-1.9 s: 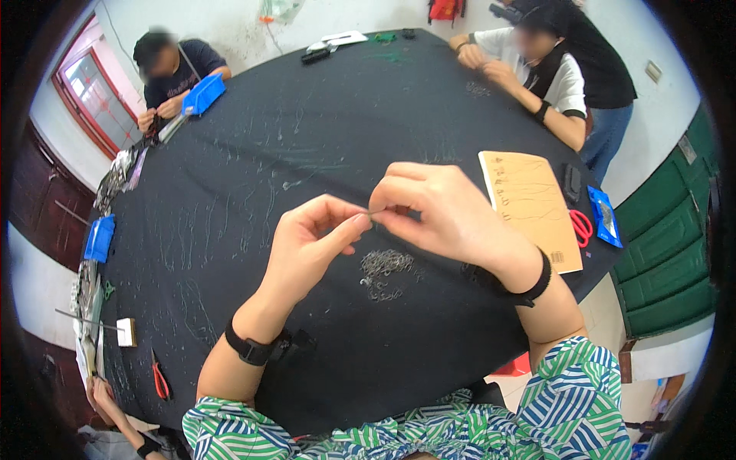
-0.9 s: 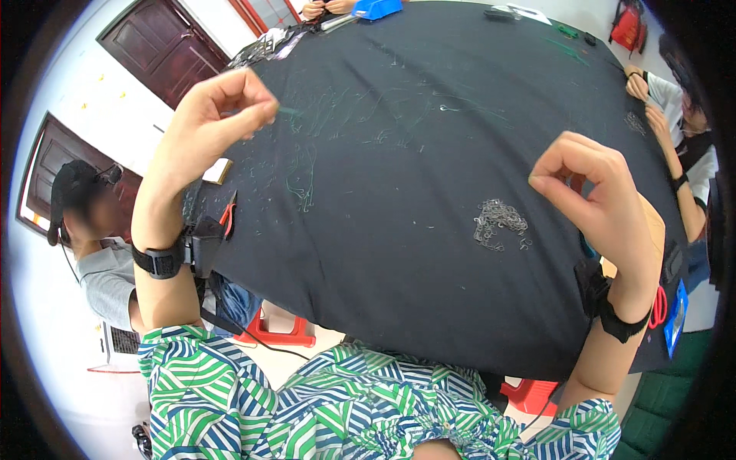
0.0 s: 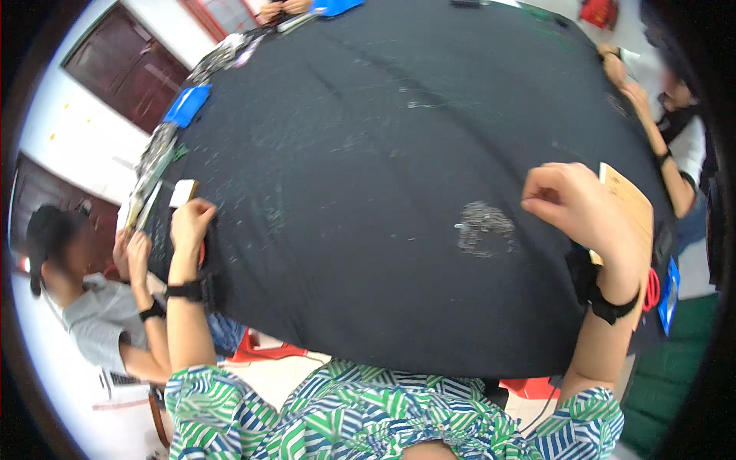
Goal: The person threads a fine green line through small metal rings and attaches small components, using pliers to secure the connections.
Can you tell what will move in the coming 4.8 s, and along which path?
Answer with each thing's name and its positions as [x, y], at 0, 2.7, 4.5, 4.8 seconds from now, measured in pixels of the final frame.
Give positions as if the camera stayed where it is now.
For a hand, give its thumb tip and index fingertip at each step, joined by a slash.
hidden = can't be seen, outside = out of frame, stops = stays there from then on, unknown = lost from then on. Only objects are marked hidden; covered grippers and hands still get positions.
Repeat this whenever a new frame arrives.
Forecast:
right hand: [532, 208]/[537, 202] [557, 172]/[555, 161] [558, 185]/[564, 184] [545, 191]/[551, 189]

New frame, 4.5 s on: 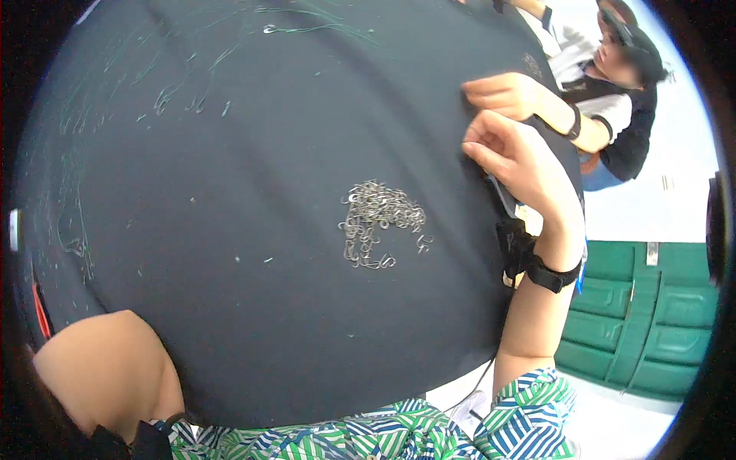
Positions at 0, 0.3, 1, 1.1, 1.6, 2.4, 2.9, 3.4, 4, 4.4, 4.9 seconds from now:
fine green line: hidden hidden [479, 127] [455, 121] [493, 104] [499, 90] [501, 93] [485, 89] [481, 84] [471, 73] [469, 77]
right hand: [471, 147]/[479, 147] [458, 156]/[466, 153] [485, 140]/[482, 120] [490, 142]/[490, 117] [507, 117]/[515, 103] [521, 90]/[513, 88] [519, 101]/[518, 86] [515, 96]/[505, 75] [500, 82]/[485, 68] [496, 91]/[498, 82] [492, 97]/[498, 96]

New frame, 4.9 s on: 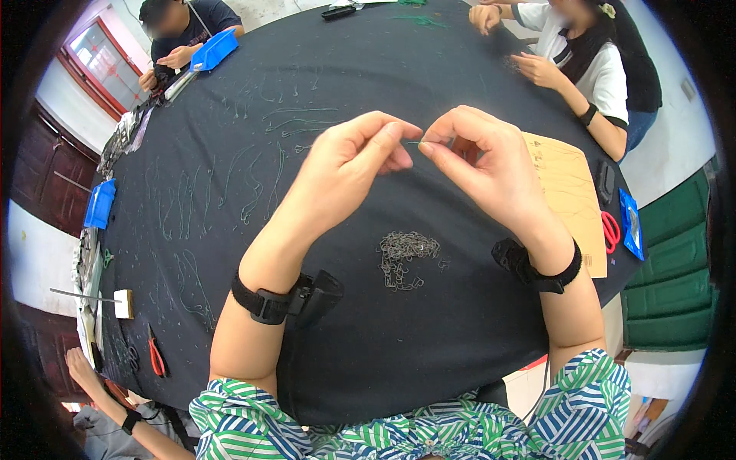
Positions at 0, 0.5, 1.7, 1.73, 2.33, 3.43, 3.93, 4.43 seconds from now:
fine green line: [415, 143] [419, 155] [419, 171] [419, 171] [417, 172] [415, 161] [424, 160] [437, 173]
small metal hook: hidden hidden hidden hidden hidden hidden [430, 211] [441, 173]
left hand: [402, 129]/[409, 136] [407, 150]/[404, 151] [415, 168]/[412, 172] [415, 168]/[413, 172] [412, 171]/[410, 175] [409, 158]/[409, 163] [416, 158]/[415, 162] [433, 166]/[431, 172]
right hand: [434, 149]/[440, 144] [438, 163]/[441, 155] [430, 273]/[430, 267] [430, 272]/[431, 267] [438, 259]/[439, 253] [427, 277]/[431, 270] [442, 217]/[450, 210] [444, 186]/[447, 185]

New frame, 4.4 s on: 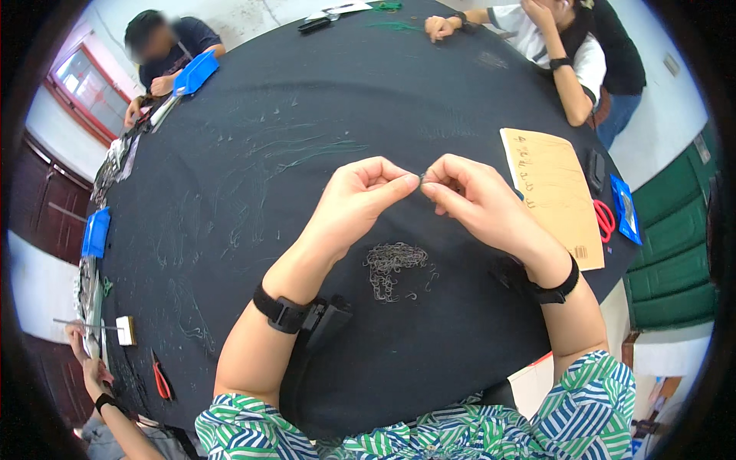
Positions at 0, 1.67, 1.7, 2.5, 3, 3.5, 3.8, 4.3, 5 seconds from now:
left hand: [413, 174]/[412, 180] [417, 178]/[419, 185] [417, 178]/[419, 185] [423, 186]/[420, 197] [426, 179]/[423, 187] [412, 177]/[412, 186] [417, 177]/[415, 185] [421, 173]/[419, 181] [425, 173]/[423, 178]
right hand: [427, 193]/[431, 192] [438, 188]/[442, 182] [438, 187]/[442, 181] [439, 195]/[448, 188] [433, 196]/[438, 177] [432, 184]/[438, 180] [433, 193]/[438, 184] [432, 190]/[438, 178] [443, 185]/[449, 176]

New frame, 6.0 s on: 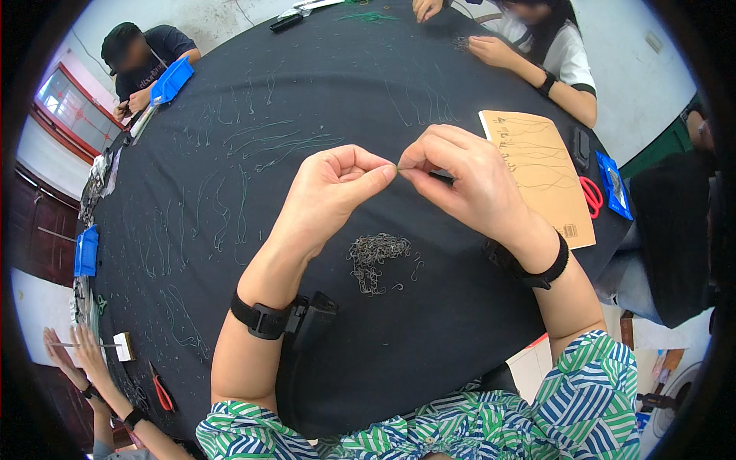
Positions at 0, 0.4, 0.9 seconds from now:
fine green line: [398, 169] [396, 166] [390, 137]
small metal hook: [400, 170] [400, 168] [394, 141]
left hand: [393, 168]/[389, 172] [391, 166]/[387, 171] [375, 133]/[382, 140]
right hand: [414, 174]/[419, 164] [414, 169]/[409, 162] [367, 240]/[348, 237]

